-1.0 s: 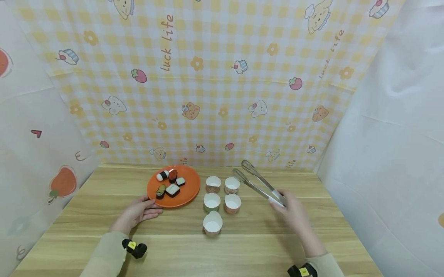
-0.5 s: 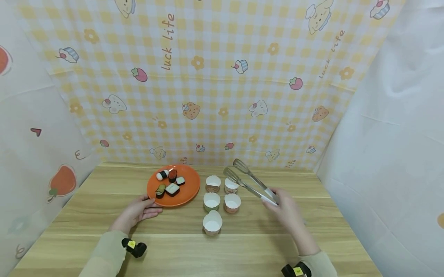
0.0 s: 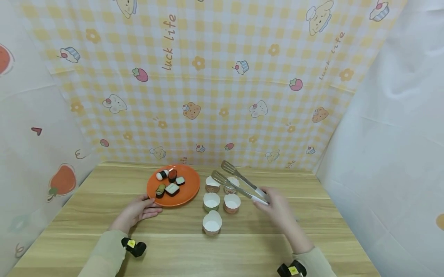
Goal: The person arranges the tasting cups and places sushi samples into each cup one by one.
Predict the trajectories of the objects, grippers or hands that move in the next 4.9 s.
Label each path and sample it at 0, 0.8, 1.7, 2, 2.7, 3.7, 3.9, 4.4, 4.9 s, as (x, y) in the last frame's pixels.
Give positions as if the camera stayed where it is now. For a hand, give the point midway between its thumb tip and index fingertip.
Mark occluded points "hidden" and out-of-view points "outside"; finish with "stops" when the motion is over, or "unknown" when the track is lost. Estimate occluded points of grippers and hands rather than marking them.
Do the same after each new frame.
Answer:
metal tongs: (243, 187) (225, 193) (212, 193) (209, 193) (204, 194) (200, 194) stops
right hand: (254, 196) (235, 200) (220, 199) (216, 200) (208, 199) (202, 198) stops

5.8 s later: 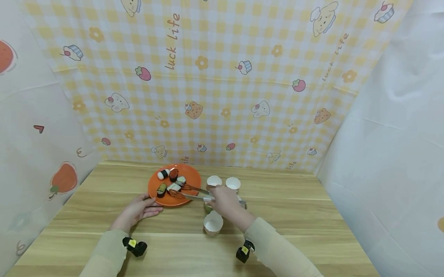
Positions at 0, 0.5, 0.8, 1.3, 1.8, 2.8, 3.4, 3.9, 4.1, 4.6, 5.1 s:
metal tongs: (202, 195) (204, 195) (206, 194) (207, 193) (212, 190) (221, 187) (227, 188) (232, 187) (234, 187) (237, 188) (240, 188)
larger white-topped sushi piece: (174, 189) (175, 188) (177, 186) (177, 184) (183, 180) (191, 177) (198, 175) (202, 175) (204, 174) (208, 175) (212, 175)
right hand: (203, 199) (204, 198) (209, 200) (211, 199) (216, 195) (225, 196) (232, 194) (236, 194) (238, 194) (242, 195) (245, 195)

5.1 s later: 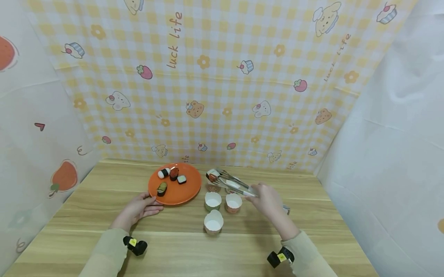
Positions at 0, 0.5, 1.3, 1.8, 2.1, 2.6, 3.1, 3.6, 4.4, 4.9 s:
larger white-topped sushi piece: (212, 175) (215, 176) (216, 177) (216, 177) (216, 176) (216, 177) (215, 178) (216, 179) (217, 186) (217, 186)

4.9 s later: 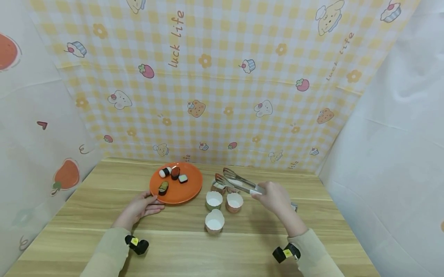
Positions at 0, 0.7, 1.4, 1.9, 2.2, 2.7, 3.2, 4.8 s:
metal tongs: (248, 186) (244, 184) (236, 183) (227, 185) (223, 186) (217, 185) (213, 183) (207, 183)
right hand: (253, 193) (249, 192) (241, 191) (232, 193) (227, 194) (221, 193) (217, 189) (210, 188)

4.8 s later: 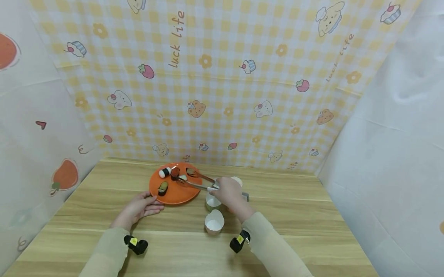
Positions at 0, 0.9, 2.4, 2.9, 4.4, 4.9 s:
metal tongs: (207, 183) (206, 184) (207, 184) (209, 184) (214, 184) (219, 184)
right hand: (210, 188) (209, 193) (211, 193) (213, 191) (218, 192) (223, 191)

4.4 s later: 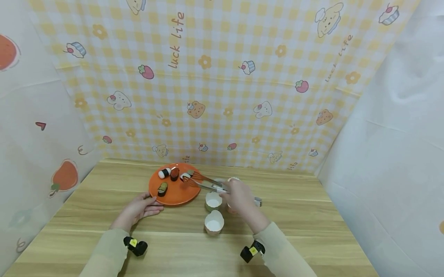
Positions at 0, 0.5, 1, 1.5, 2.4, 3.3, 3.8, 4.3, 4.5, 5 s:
metal tongs: (214, 185) (218, 184) (225, 186) (230, 187) (242, 191) (255, 195) (259, 198) (261, 199) stops
small white-topped sushi piece: (187, 176) (190, 175) (196, 174) (200, 174) (213, 176) (225, 178) (231, 178) (233, 180) stops
right hand: (218, 192) (223, 191) (230, 193) (236, 194) (249, 198) (261, 202) (266, 205) (268, 207) stops

